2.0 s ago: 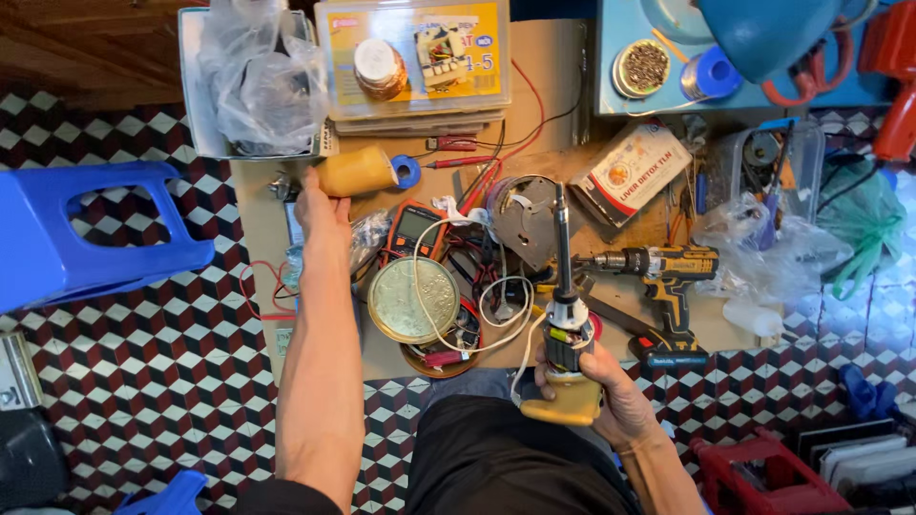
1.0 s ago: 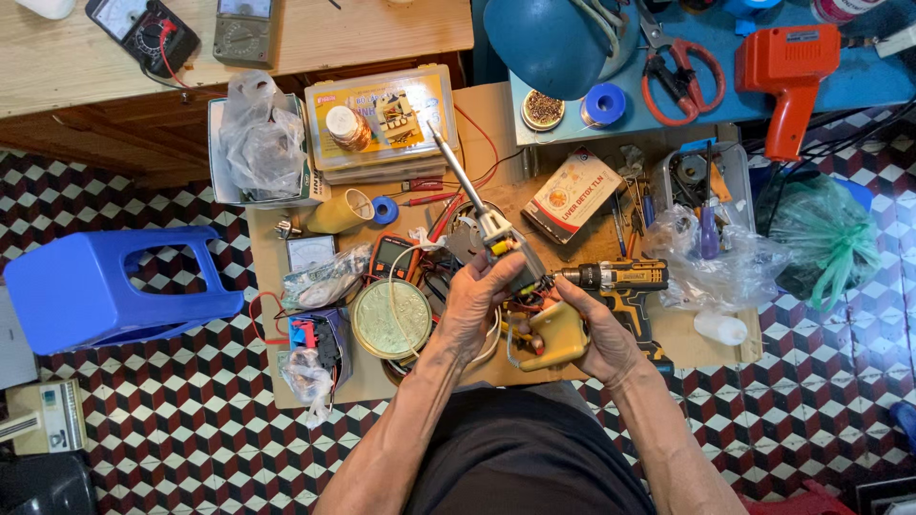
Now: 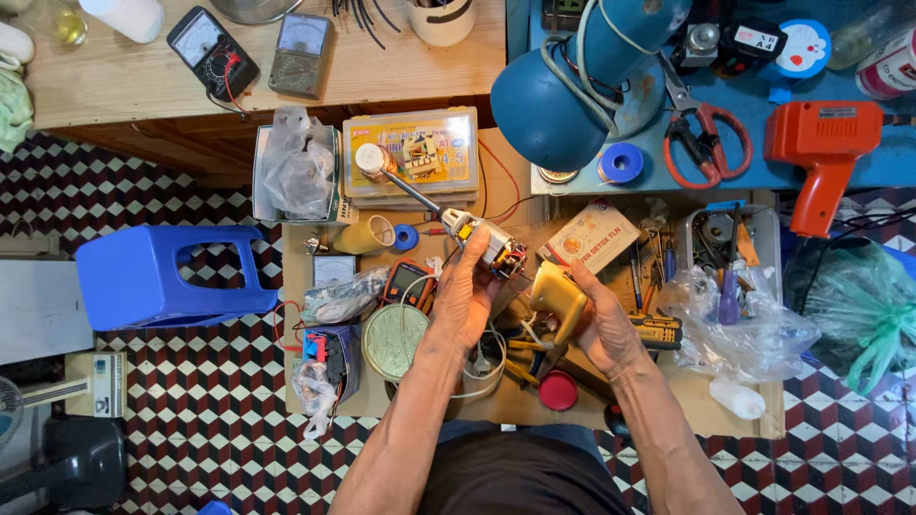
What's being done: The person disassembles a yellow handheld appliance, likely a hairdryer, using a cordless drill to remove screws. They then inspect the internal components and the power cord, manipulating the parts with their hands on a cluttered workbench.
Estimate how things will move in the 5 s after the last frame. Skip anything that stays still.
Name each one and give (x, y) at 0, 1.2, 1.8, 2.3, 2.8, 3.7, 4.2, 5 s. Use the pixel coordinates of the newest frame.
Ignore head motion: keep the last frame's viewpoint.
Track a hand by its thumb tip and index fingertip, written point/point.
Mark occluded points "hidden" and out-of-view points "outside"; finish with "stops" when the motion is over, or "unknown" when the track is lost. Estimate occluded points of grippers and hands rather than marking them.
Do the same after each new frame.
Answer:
opened appliance with motor, metal shaft and yellow handle: (501, 255) (480, 268) (513, 290) (516, 299) (489, 297) (491, 295) (505, 306) (527, 323)
left hand: (480, 236)/(489, 233) (444, 244)/(488, 241) (484, 274)/(516, 265) (497, 285)/(508, 267) (474, 287)/(480, 275) (483, 288)/(487, 267) (500, 299)/(506, 284) (530, 321)/(523, 305)
right hand: (581, 262)/(552, 261) (555, 285)/(520, 284) (576, 301)/(540, 292) (579, 304)/(548, 305) (562, 305)/(531, 305) (549, 323)/(527, 312) (535, 318)/(513, 300) (534, 340)/(520, 325)

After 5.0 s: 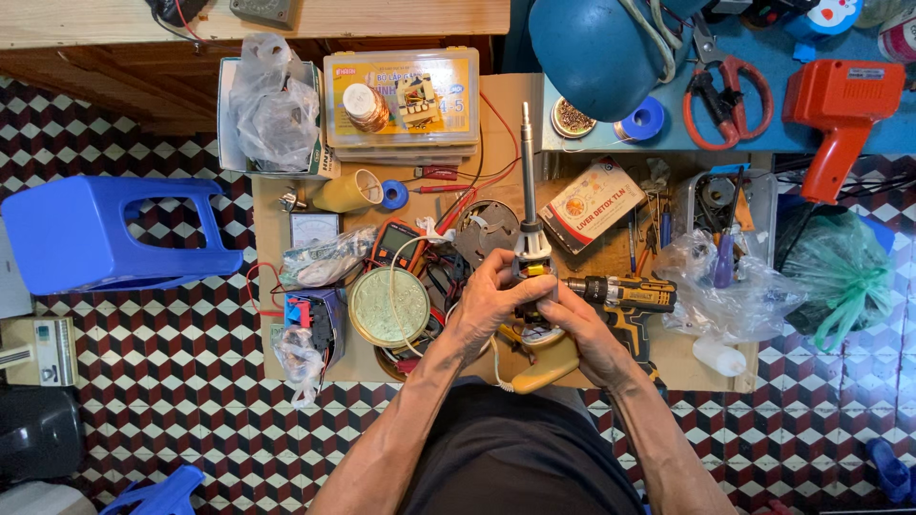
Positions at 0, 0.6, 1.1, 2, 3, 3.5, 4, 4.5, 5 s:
opened appliance with motor, metal shaft and yellow handle: (535, 286) (546, 298) (547, 307) (541, 315) (546, 318) (542, 323) (541, 323) (539, 326) (546, 330)
left hand: (542, 284)/(529, 267) (556, 313)/(539, 256) (548, 306)/(550, 273) (504, 293)/(514, 270) (514, 293)/(522, 274) (511, 309)/(517, 287) (498, 298)/(503, 284) (447, 229)/(444, 203) (528, 284)/(547, 267)
right hand: (544, 304)/(524, 287) (539, 321)/(533, 302) (534, 334)/(537, 305) (527, 335)/(552, 301) (528, 337)/(560, 301) (534, 341)/(556, 305) (533, 341)/(555, 308) (530, 353)/(546, 317) (545, 352)/(530, 327)

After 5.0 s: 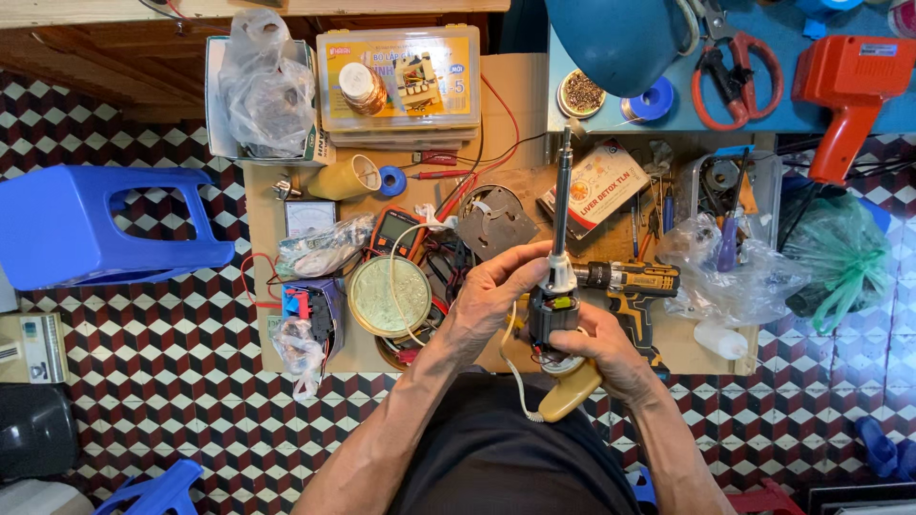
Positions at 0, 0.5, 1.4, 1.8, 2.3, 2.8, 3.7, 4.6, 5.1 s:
opened appliance with motor, metal shaft and yellow handle: (555, 315) (541, 307) (595, 348) (591, 369) (578, 342) (561, 324) (530, 325) (541, 306) (552, 304)
left hand: (538, 268)/(556, 251) (522, 256)/(537, 240) (502, 152)/(511, 136) (502, 140)/(513, 121) (501, 141)/(503, 135) (366, 71)/(343, 61) (367, 84)/(348, 72) (519, 236)/(522, 235) (525, 222)/(534, 234)
right hand: (555, 337)/(537, 313) (536, 332)/(534, 315) (590, 369)/(594, 343) (574, 385)/(581, 356) (561, 357)/(567, 330) (553, 346)/(557, 318) (524, 346)/(517, 334) (531, 335)/(542, 321) (548, 331)/(551, 326)

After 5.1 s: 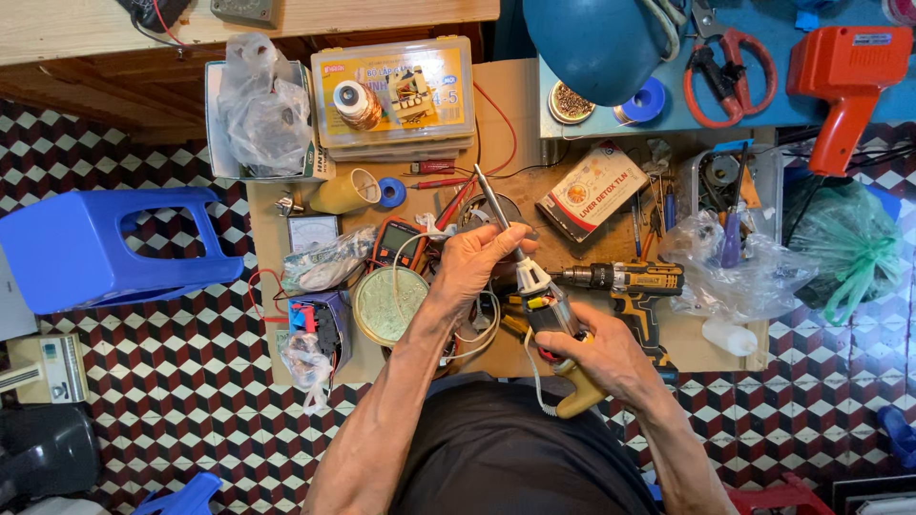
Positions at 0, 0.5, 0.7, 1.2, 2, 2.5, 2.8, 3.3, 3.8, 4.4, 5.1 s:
left hand: (518, 232)/(528, 242) (524, 226)/(521, 234) (521, 225)/(529, 228) (508, 223)/(524, 221) (515, 228)/(528, 232) (517, 225)/(523, 230) (522, 227)/(522, 233) (522, 233)/(537, 240) (521, 240)/(536, 245) (515, 233)/(529, 240) (480, 175)/(497, 180)
right hand: (546, 339)/(550, 333) (545, 331)/(556, 308) (551, 333)/(554, 320) (547, 334)/(570, 313) (553, 339)/(558, 323) (548, 333)/(555, 311) (551, 333)/(558, 312) (550, 337)/(556, 318) (550, 343)/(564, 315) (546, 340)/(554, 325) (542, 339)/(554, 323)

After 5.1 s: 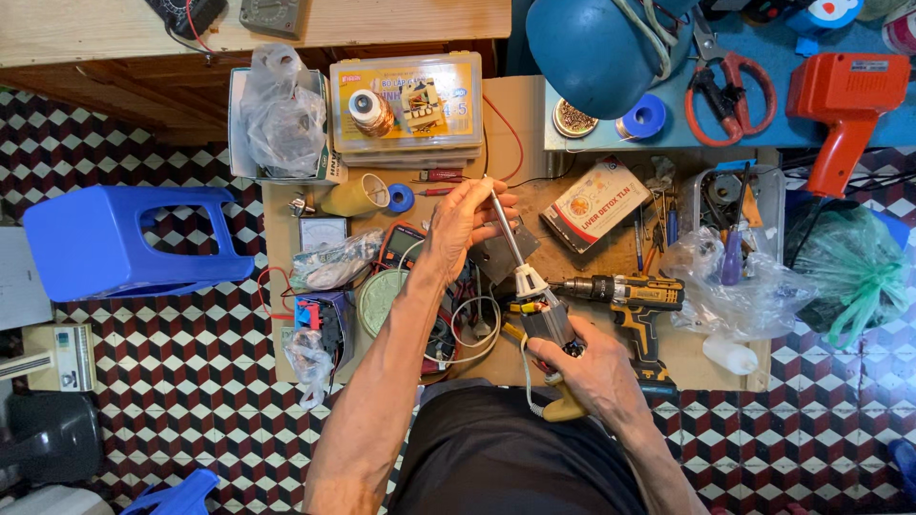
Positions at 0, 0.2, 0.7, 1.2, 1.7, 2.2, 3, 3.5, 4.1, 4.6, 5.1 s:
opened appliance with motor, metal shaft and yellow handle: (545, 318) (546, 318) (547, 318) (546, 318) (544, 317) (543, 317) (543, 311) (544, 312) (539, 307) (576, 329) (582, 337)
left hand: (484, 183)/(501, 189) (487, 183)/(509, 186) (482, 186)/(501, 186) (475, 181)/(491, 176) (464, 178)/(483, 179) (469, 185)/(488, 183) (474, 177)/(496, 177) (472, 182)/(483, 186) (458, 173)/(471, 176) (466, 115)/(464, 118) (458, 113)/(460, 108)
right hand: (537, 344)/(551, 330) (534, 342)/(553, 328) (537, 342)/(554, 329) (536, 342)/(552, 329) (535, 343)/(550, 330) (535, 342)/(550, 332) (534, 335)/(549, 326) (535, 335)/(552, 321) (532, 329)/(548, 316) (563, 353)/(582, 334) (571, 361)/(589, 342)

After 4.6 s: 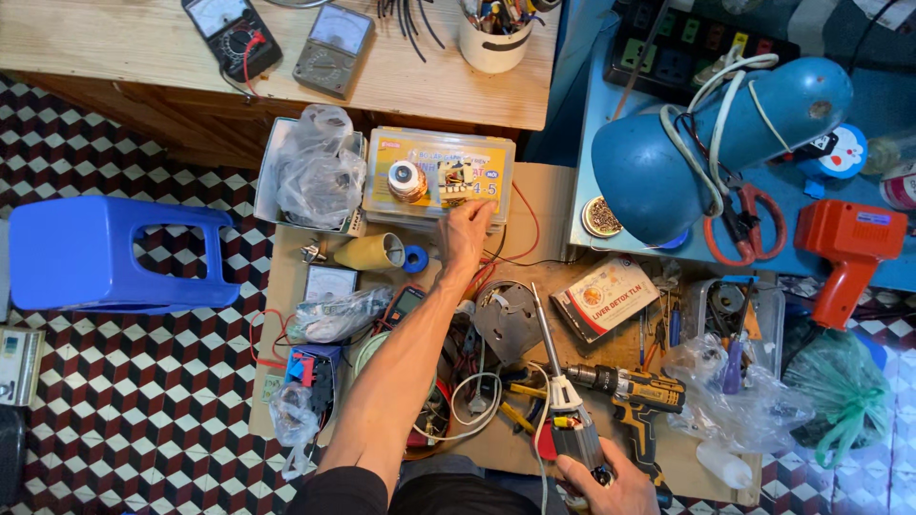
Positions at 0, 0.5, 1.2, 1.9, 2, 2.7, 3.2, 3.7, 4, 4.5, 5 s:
opened appliance with motor, metal shaft and yellow handle: (575, 433) (580, 443) (547, 418) (540, 424) (544, 427) (536, 402) (510, 399) (541, 419) (537, 425) (525, 426) (509, 425)
left hand: (492, 205)/(489, 206) (485, 202)/(486, 196) (507, 268)/(526, 276) (492, 261)/(510, 269) (496, 263)/(513, 269) (560, 417)/(539, 397) (533, 416)/(514, 383) (539, 447)/(530, 396) (532, 448)/(532, 398) (530, 447)/(530, 403) (518, 438)/(517, 393)
right hand: (562, 460)/(581, 439) (568, 469)/(586, 447) (535, 446)/(552, 432) (531, 461)/(554, 449) (531, 462)/(553, 444) (523, 443)/(547, 418) (503, 467)/(520, 410) (648, 386)/(627, 361) (650, 397)/(629, 388) (597, 405)/(588, 398) (575, 442)/(566, 426)

